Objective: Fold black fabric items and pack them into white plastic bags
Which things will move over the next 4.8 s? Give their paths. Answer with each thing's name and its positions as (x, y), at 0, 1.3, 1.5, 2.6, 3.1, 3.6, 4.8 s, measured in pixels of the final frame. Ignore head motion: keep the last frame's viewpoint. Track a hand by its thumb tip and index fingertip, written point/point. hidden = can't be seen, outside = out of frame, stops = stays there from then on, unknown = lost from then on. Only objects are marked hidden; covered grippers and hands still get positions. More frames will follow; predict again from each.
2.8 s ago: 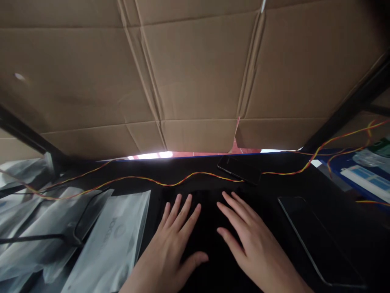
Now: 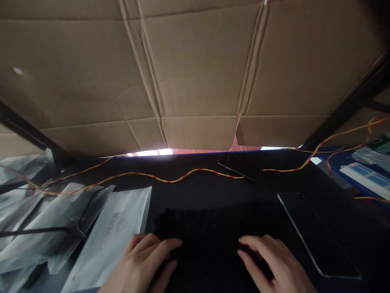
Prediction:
black fabric item: hidden (226, 243) (200, 241) (211, 242) (204, 233) (208, 234) (211, 237)

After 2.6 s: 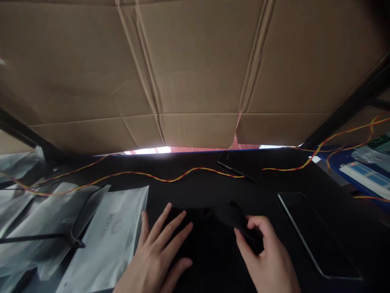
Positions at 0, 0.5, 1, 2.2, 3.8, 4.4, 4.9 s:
black fabric item: (210, 244) (203, 235) (208, 236) (212, 240) (254, 247) (202, 254) (201, 253)
frosted white plastic bag with logo: (108, 236) (108, 236) (108, 236) hidden (173, 235) (169, 238) (179, 246)
left hand: (181, 251)/(193, 224) (179, 247)/(189, 220) (210, 239)/(207, 207) unknown
right hand: (239, 227)/(246, 227) (202, 241)/(196, 218) (219, 239)/(206, 216) (215, 258)/(209, 225) (263, 258)/(254, 223) (186, 270)/(176, 254) (197, 263)/(173, 242)

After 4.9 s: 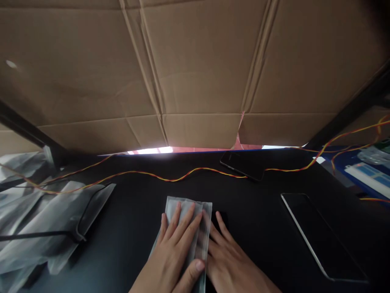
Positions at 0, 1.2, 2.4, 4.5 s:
left hand: (203, 262)/(203, 217) (197, 270)/(201, 220) outside/(200, 225) unknown
right hand: (200, 262)/(177, 241) (188, 285)/(185, 281) (189, 270)/(179, 232) unknown

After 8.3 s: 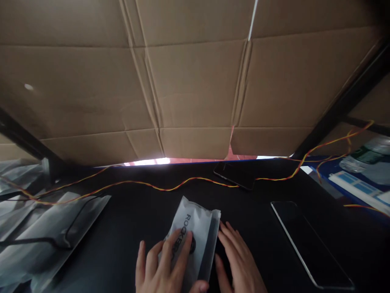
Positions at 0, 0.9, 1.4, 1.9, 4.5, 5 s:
frosted white plastic bag with logo: (192, 247) (196, 254) (193, 252) (193, 254) hidden hidden
left hand: (196, 274)/(192, 235) (215, 254)/(214, 221) (201, 235)/(205, 212) (194, 255)/(198, 224) outside unknown
right hand: (222, 253)/(215, 226) (217, 214)/(217, 224) unknown

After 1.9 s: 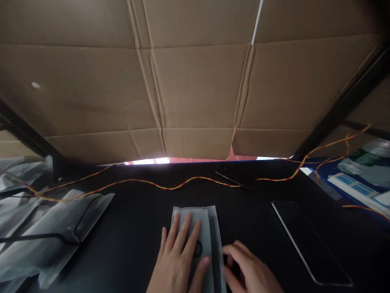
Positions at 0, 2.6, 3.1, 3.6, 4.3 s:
black fabric item: hidden (210, 251) (211, 252) (209, 238) (208, 245)
left hand: (197, 252)/(202, 222) outside unknown
right hand: (228, 264)/(216, 254) (251, 251)/(240, 237) (238, 221)/(240, 225) (229, 202)/(221, 194) (223, 236)/(222, 209)

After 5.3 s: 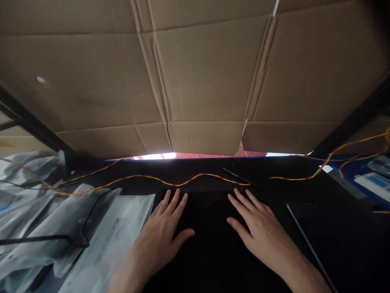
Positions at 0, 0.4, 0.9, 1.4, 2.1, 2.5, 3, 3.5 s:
black fabric item: (210, 243) (207, 240) (210, 244) (214, 247) (221, 251) (225, 250) (197, 248) (209, 251)
left hand: (189, 225)/(186, 194) (160, 197)/(174, 191) (153, 237)/(167, 225) unknown
right hand: (229, 216)/(228, 194) (248, 195)/(240, 190) (263, 240)/(252, 225) unknown

